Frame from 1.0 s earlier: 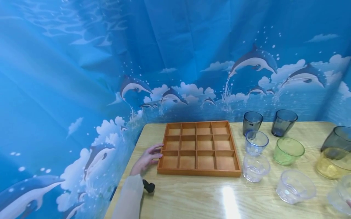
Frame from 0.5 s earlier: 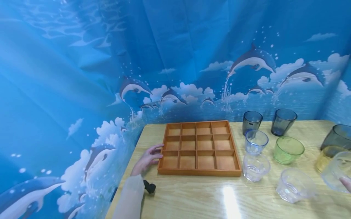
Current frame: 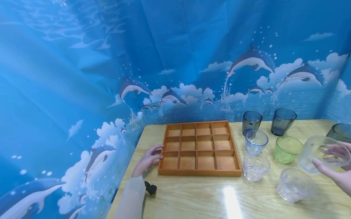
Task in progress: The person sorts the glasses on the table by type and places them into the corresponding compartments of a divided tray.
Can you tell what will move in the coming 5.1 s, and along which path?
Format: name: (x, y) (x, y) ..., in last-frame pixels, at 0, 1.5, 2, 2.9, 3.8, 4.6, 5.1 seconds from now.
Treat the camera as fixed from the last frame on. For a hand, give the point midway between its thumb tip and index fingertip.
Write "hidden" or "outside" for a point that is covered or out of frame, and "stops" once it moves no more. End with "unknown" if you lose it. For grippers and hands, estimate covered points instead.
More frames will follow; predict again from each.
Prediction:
clear glass: (322, 155) (238, 133) (216, 134) (197, 126) (189, 123) (187, 126) (188, 126)
right hand: (324, 152) (239, 131) (217, 132) (197, 124) (189, 119) (188, 124) (190, 123)

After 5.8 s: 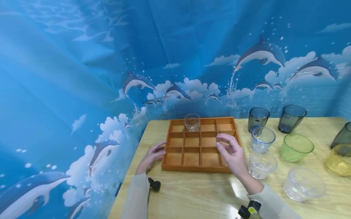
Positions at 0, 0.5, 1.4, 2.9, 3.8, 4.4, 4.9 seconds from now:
clear glass: (304, 184) (304, 184) (304, 184) (303, 185) (306, 170) (294, 149) (269, 141)
right hand: (218, 141) (246, 144) (317, 162) (306, 180) (308, 166) (296, 147) (271, 138)

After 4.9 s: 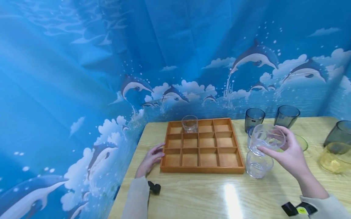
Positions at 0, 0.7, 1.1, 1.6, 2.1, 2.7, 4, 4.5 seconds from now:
clear glass: (266, 139) (241, 133) (227, 130) (218, 126) (211, 122) (209, 118) (206, 123) (207, 124)
right hand: (268, 137) (241, 129) (228, 126) (218, 122) (211, 117) (209, 113) (207, 120) (212, 120)

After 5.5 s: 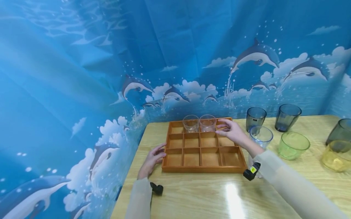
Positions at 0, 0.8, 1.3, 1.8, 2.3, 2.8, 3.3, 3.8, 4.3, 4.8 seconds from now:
right hand: (217, 126) (238, 134) (260, 142) (275, 148) (274, 156) (268, 163) (264, 162) (262, 160) (265, 160) (261, 154)

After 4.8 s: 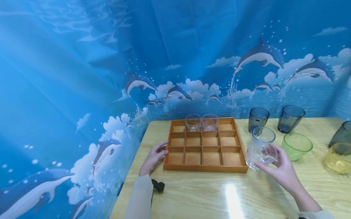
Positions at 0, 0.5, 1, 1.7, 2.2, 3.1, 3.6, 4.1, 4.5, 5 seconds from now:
clear glass: (261, 156) (253, 145) (246, 134) (237, 124) (233, 119) (228, 118) (227, 121) stops
right hand: (263, 154) (256, 144) (248, 132) (239, 122) (236, 115) (231, 114) (230, 119) (232, 120) (235, 118) (241, 124)

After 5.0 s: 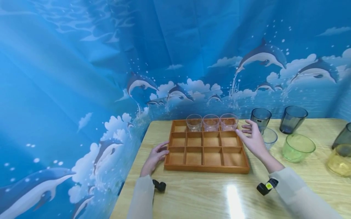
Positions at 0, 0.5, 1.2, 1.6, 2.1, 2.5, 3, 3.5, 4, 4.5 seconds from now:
blue-rimmed clear glass: (269, 138) (269, 138) (269, 138) (269, 138) (265, 139) (265, 139) (265, 139) (262, 141) (257, 141) (253, 136)
right hand: (242, 124) (254, 131) (275, 137) (271, 135) (268, 135) (267, 134) (266, 133) (262, 136) (257, 137) (253, 132)

